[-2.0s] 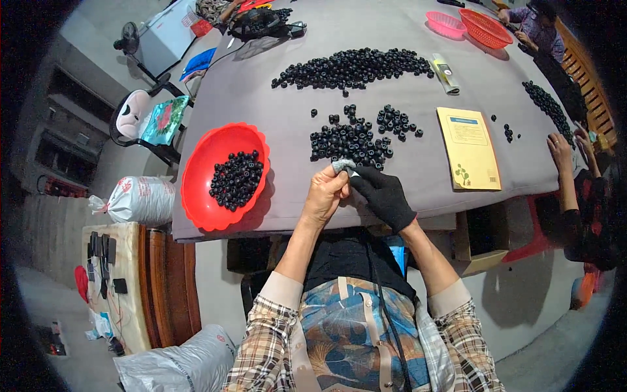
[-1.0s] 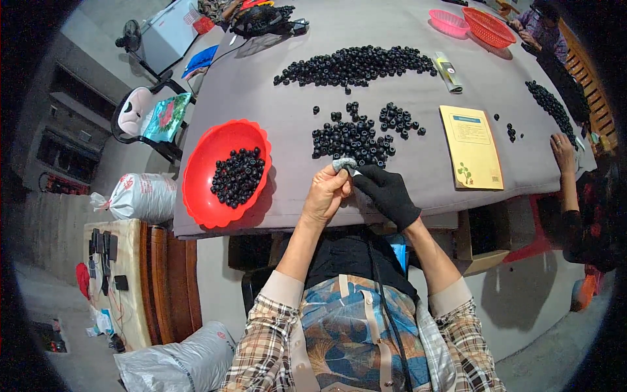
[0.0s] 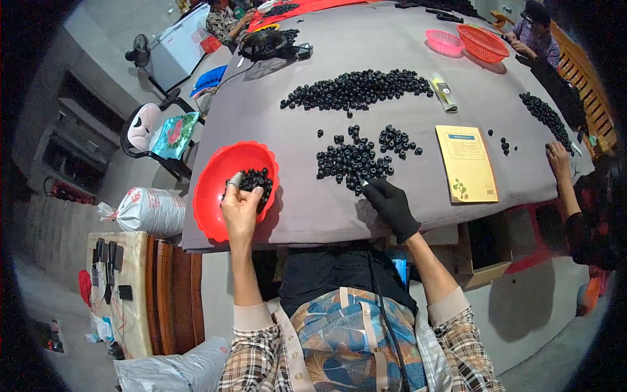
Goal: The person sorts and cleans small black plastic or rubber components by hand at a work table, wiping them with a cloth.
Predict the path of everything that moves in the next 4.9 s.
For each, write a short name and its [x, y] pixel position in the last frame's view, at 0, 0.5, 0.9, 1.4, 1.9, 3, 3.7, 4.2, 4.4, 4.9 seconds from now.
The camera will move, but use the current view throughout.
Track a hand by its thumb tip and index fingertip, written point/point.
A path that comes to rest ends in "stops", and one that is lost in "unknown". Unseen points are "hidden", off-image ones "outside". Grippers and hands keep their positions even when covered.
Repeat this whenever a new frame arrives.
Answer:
small white-handled blade: [364, 183] [366, 182] [366, 183] [393, 168] [394, 167] [374, 188] [375, 188] [374, 189] [376, 188] [358, 195]
small black ring: hidden hidden hidden hidden hidden [362, 190] [363, 192] [364, 193] [354, 189] [348, 188]
left hand: [261, 187]/[256, 175] [391, 351]/[400, 338] [406, 343]/[413, 339] [344, 249]/[347, 239] [361, 194]/[358, 187] [360, 195]/[363, 190] [361, 196]/[366, 193] [361, 196]/[366, 194] [353, 192]/[358, 189] [346, 191]/[349, 184]
right hand: [369, 196]/[363, 185] [368, 192]/[365, 186] [369, 198]/[364, 187] [391, 178]/[386, 173] [393, 175]/[390, 172] [368, 193]/[371, 182] [369, 194]/[372, 183] [368, 195]/[370, 182] [368, 194]/[371, 181] [361, 203]/[359, 191]

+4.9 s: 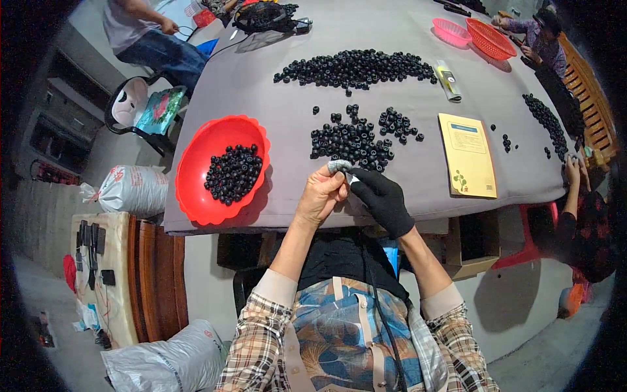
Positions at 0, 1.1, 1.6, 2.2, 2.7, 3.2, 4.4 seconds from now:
small white-handled blade: [354, 178] [353, 176] [351, 175] [352, 173] [350, 178] [352, 177] [395, 152]
right hand: [357, 187]/[355, 174] [357, 186]/[352, 172] [355, 189]/[352, 176] [355, 186]/[352, 176] [356, 186]/[352, 178] [355, 190]/[352, 178] [389, 165]/[390, 162]

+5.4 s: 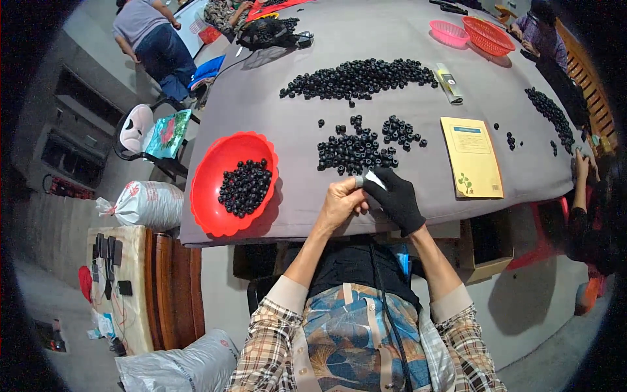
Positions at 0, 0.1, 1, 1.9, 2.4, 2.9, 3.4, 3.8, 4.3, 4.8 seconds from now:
small white-handled blade: [374, 178] [373, 178] [372, 180] [374, 178] [376, 177] [361, 185] stops
small black ring: hidden hidden [363, 185] [363, 181] [359, 178] [352, 178] stops
left hand: [365, 188]/[371, 187] [366, 191]/[373, 190] [367, 189]/[371, 187] [362, 185]/[366, 183] [358, 179]/[362, 176] [351, 178]/[356, 174] stops
right hand: [369, 186]/[372, 173] [369, 186]/[372, 173] [370, 187]/[370, 174] [371, 184]/[372, 172] [372, 185]/[374, 175] [364, 193]/[362, 178] [364, 194]/[362, 180] stops

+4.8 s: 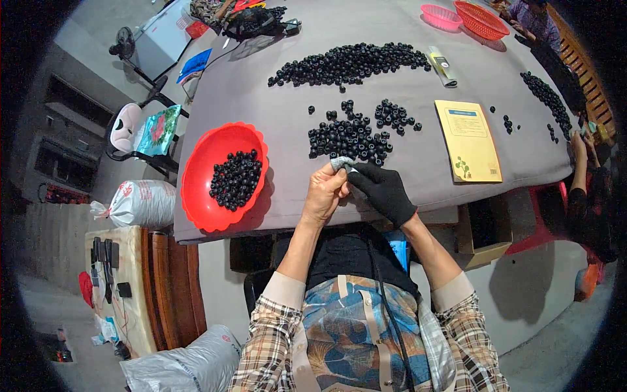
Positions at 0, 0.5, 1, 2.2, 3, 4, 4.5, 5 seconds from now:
small white-handled blade: [352, 170] [355, 168] [364, 162] [394, 147] [383, 145] [371, 161] stops
left hand: [345, 168]/[350, 163] [345, 168]/[350, 165] [348, 172]/[353, 168] [380, 167]/[378, 160] [369, 173]/[368, 168] [362, 176]/[364, 166] [363, 180]/[366, 175] [355, 175]/[358, 170]
right hand: [355, 176]/[351, 168] [364, 179]/[356, 163] [360, 173]/[355, 164] [396, 159]/[393, 145] [381, 156]/[381, 149] [365, 170]/[370, 154] stops

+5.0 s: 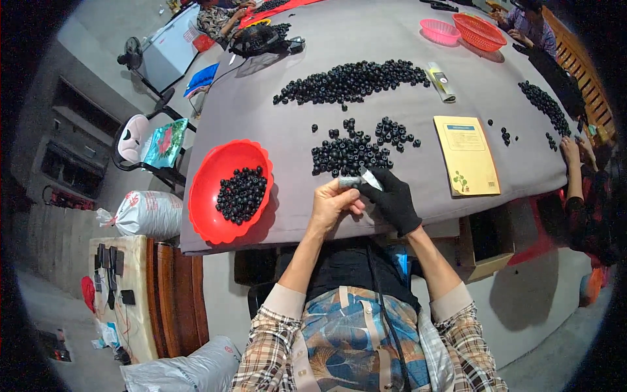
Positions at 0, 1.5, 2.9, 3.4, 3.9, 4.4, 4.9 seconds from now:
small white-handled blade: [371, 179] [351, 195] stops
small black ring: [359, 187] [344, 189] stops
left hand: [356, 191]/[359, 186] [344, 193]/[346, 184] [341, 190]/[345, 183] stops
right hand: [365, 187]/[368, 172] [356, 202]/[352, 189] [352, 201]/[348, 191] stops

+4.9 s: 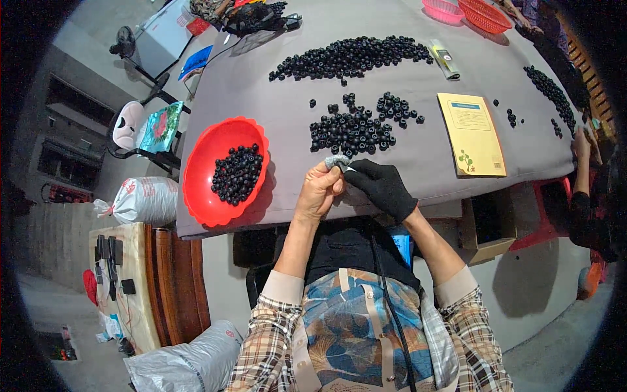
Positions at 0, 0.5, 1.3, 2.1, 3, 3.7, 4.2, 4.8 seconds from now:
small white-handled blade: [350, 169] [350, 168] [358, 165] [364, 152] [365, 156] [355, 168] stops
small black ring: hidden hidden hidden hidden [359, 172] [344, 162] stops
left hand: [337, 167]/[343, 162] [339, 169]/[345, 162] [324, 176]/[327, 168] [334, 156]/[330, 149] [359, 176]/[363, 174] [342, 164]/[345, 159] stops
right hand: [352, 180]/[347, 170] [351, 178]/[348, 170] [360, 176]/[357, 168] [365, 160]/[363, 158] [363, 164]/[361, 157] [358, 174]/[355, 165] [355, 180]/[350, 166] [357, 181]/[349, 166]

